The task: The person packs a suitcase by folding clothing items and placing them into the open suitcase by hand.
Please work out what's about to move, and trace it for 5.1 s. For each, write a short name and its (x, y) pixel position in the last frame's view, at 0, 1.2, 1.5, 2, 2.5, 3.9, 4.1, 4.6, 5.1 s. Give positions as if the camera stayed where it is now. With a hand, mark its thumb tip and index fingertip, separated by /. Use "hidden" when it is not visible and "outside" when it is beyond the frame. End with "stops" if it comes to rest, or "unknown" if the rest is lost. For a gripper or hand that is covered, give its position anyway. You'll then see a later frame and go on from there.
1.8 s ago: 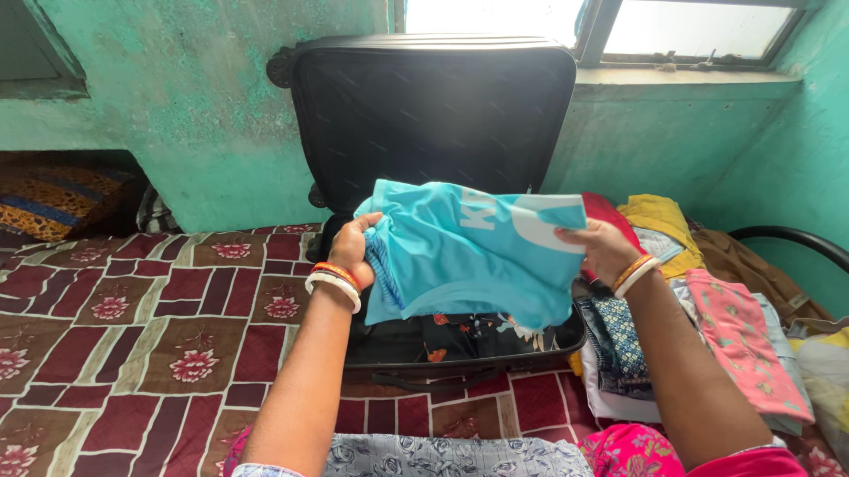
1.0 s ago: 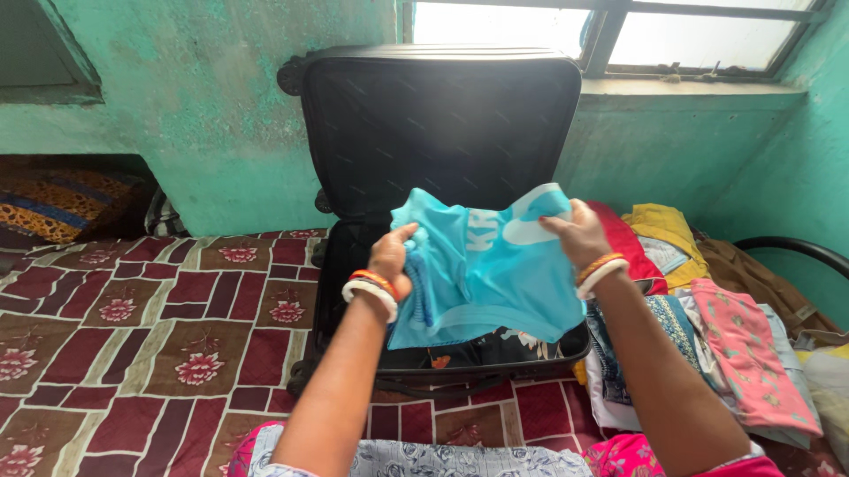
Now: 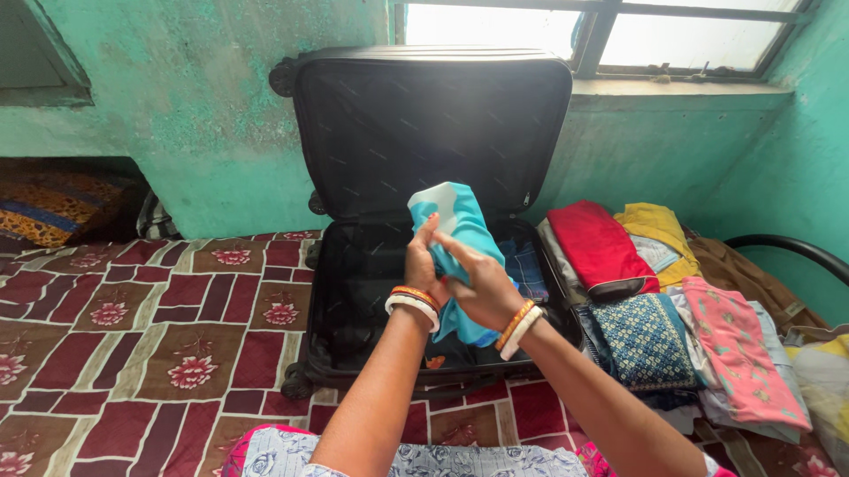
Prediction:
turquoise jersey with white print: (462, 252) (455, 249) (460, 239) (466, 253) (472, 248) (452, 267) (461, 270) stops
left hand: (432, 214)/(447, 213) (404, 207)/(426, 206) (407, 225)/(419, 205) (421, 192)/(435, 194) (414, 194)/(436, 200) (406, 216)/(427, 217) (409, 220)/(432, 226) (421, 239)/(417, 220) (426, 226)/(424, 208)
right hand: (452, 280)/(436, 230) (497, 180)/(480, 185) (495, 175)/(504, 168) (518, 188)/(513, 185) (517, 193)/(512, 180) (503, 240)/(478, 247) (493, 231)/(483, 228) (490, 274)/(496, 223) (503, 314)/(485, 265)

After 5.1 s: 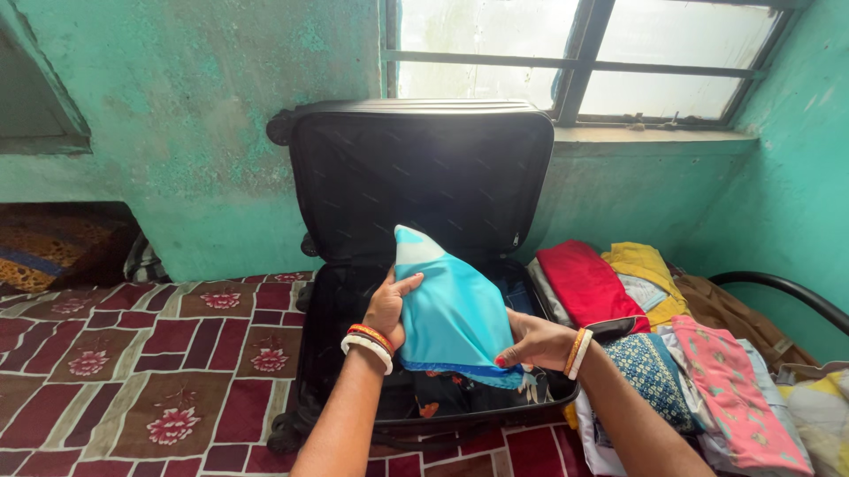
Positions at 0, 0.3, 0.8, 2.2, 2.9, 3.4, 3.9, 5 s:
turquoise jersey with white print: (452, 313) (447, 301) (427, 296) (452, 320) (500, 307) (561, 326) (603, 306) (664, 296)
left hand: (419, 274)/(417, 254) (418, 268)/(417, 248) (388, 261)/(388, 254) (406, 292)/(419, 293) (449, 290)/(478, 294) (535, 318)/(538, 321) (580, 305)/(580, 303) (646, 296)/(647, 294)
right hand: (498, 362)/(478, 310) (491, 358)/(477, 312) (497, 332)/(487, 309) (484, 310)/(471, 282) (538, 292)/(522, 258) (605, 322)/(582, 289) (653, 312)/(635, 273) (712, 304)/(698, 270)

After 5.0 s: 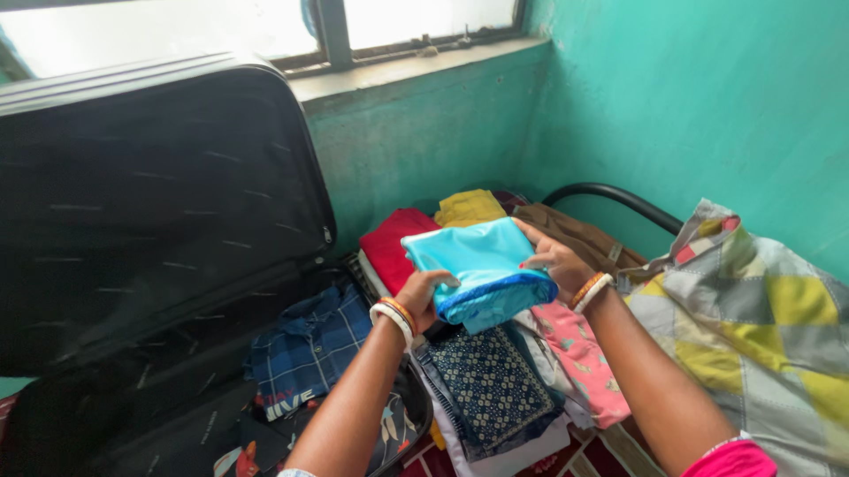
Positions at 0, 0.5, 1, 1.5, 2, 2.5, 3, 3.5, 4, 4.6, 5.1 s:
turquoise jersey with white print: (478, 269) (492, 243) (490, 203) (487, 235) (487, 233) (482, 231) (482, 237) stops
left hand: (457, 279)/(463, 270) (472, 250)/(470, 232) (473, 216)/(458, 186) (500, 262)/(446, 231) (499, 279)/(473, 239) (509, 281)/(472, 248) (500, 288)/(474, 261) (492, 303)/(480, 277) (492, 310)/(478, 278) (478, 317)/(462, 283) (394, 332)/(387, 310)
right hand: (523, 267)/(506, 225) (534, 241)/(518, 202) (529, 209)/(521, 171) (528, 247)/(524, 222) (521, 268)/(524, 251) (521, 274)/(522, 248) (521, 271)/(516, 256) (511, 294)/(493, 273) (497, 286)/(488, 276) (473, 291)/(465, 274) (403, 321)/(393, 302)

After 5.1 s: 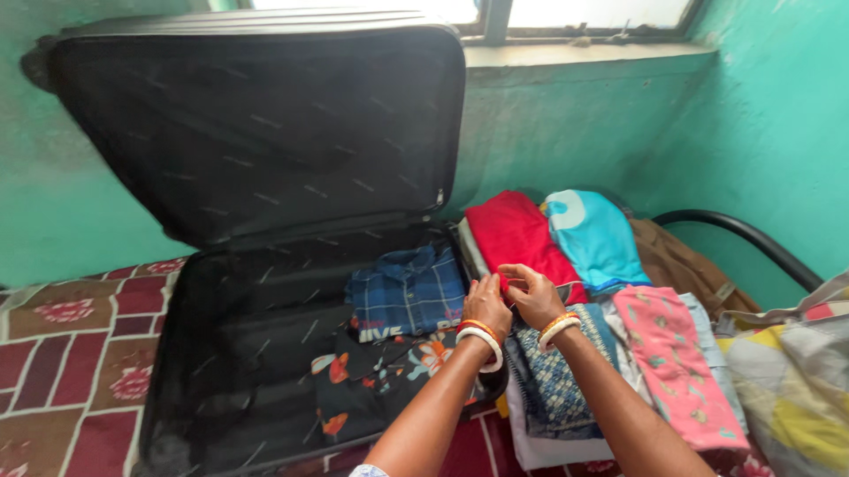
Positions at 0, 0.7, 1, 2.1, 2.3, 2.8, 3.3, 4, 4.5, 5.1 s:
blue plaid shirt: (406, 294) (406, 294) (406, 294) (412, 290) (410, 291) (404, 288) (395, 290) (385, 302) (364, 315) (355, 315)
left hand: (499, 296)/(495, 275) (393, 328)/(392, 307) (379, 343)/(379, 321) (377, 355)/(375, 335) (376, 355)/(375, 335) (380, 354)/(376, 335) (381, 344)/(381, 333) (351, 324)/(367, 320) (320, 324)/(351, 312) (298, 320)/(334, 302)
right hand: (510, 288)/(503, 270) (432, 322)/(423, 306) (430, 333)/(426, 323) (430, 304)/(430, 308) (426, 301)/(430, 310) (416, 297)/(432, 288) (407, 285)/(406, 283) (404, 323)/(398, 322) (390, 356)/(382, 363) (409, 364)/(398, 347)

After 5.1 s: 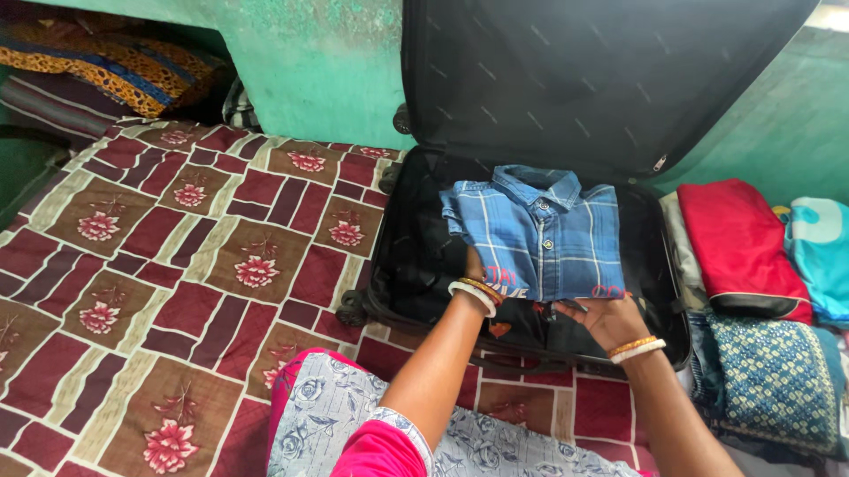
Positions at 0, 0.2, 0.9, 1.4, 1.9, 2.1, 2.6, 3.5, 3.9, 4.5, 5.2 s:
blue plaid shirt: (541, 238) (541, 244) (553, 259) (567, 253) (558, 266) (554, 270) (540, 261) (541, 268) (534, 266) (518, 278) (525, 271)
left hand: (478, 227)/(512, 223) (476, 232)/(507, 227) (491, 235)/(513, 232) (499, 229)/(523, 230) (486, 232)/(510, 238) (470, 218)/(497, 234) (492, 227)/(505, 240) (490, 221)/(507, 233) (484, 231)/(496, 238) (474, 250)/(447, 240) (487, 248)/(472, 238)
right hand: (583, 298)/(577, 280) (595, 288)/(589, 281) (638, 245)/(591, 245) (602, 258)/(600, 247) (598, 275)/(594, 263) (589, 279)/(590, 269) (576, 272)/(577, 257) (576, 273)/(577, 264) (574, 264)/(574, 253) (564, 265)/(568, 257) (565, 253)/(568, 246)

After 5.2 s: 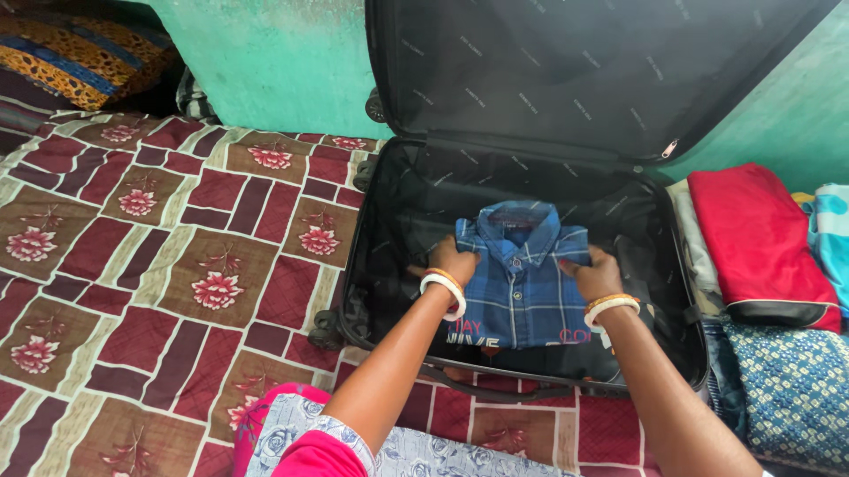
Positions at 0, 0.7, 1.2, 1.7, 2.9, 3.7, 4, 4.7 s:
blue plaid shirt: (519, 281) (513, 285) (525, 293) (526, 296) (538, 286) (526, 285) stops
left hand: (477, 257)/(460, 244) (554, 322)/(556, 298) (501, 249)/(506, 238) (498, 257)/(475, 235) (484, 253)/(451, 218) (432, 236)/(425, 231) (413, 239)/(403, 225) (407, 239)/(398, 218)
right hand: (564, 261)/(566, 251) (584, 235)/(571, 252) (568, 289)/(572, 263) (571, 292)/(566, 258) (627, 293)/(654, 261) (611, 285)/(629, 247) (576, 265)/(574, 244) (501, 284)/(495, 264)

